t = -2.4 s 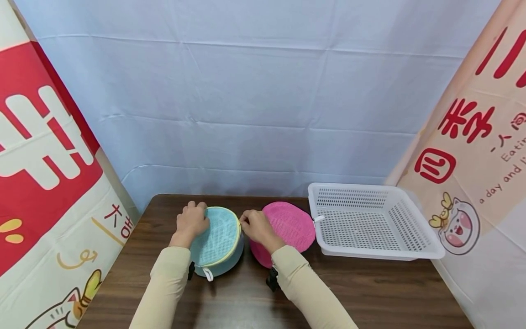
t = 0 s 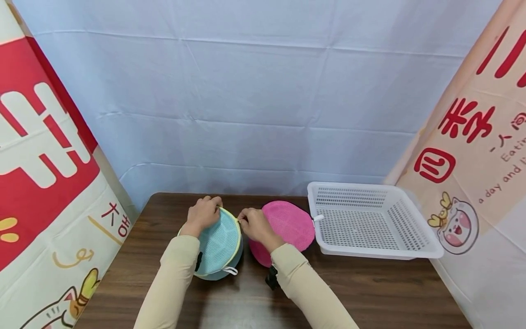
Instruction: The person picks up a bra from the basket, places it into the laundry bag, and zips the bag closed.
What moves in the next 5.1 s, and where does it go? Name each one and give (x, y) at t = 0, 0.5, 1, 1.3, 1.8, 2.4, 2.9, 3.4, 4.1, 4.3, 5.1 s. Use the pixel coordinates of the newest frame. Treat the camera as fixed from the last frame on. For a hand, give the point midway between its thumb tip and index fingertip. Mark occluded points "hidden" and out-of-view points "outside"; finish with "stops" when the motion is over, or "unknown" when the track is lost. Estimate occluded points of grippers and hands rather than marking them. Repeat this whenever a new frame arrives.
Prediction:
left hand: (225, 207) (216, 204) (207, 205) (208, 206) (207, 209) (231, 207) (239, 214) (238, 212) (227, 206) (222, 203) (212, 204)

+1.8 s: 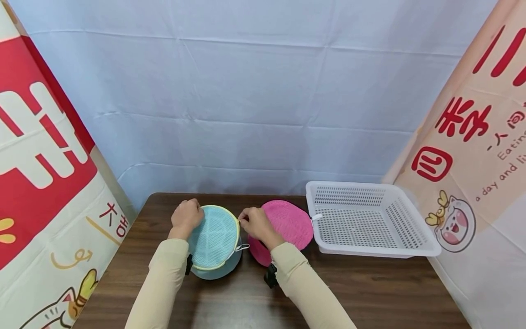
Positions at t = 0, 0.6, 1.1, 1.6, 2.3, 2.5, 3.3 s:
left hand: (206, 209) (230, 206) (238, 213) (237, 212) (226, 206) (221, 203) (211, 203)

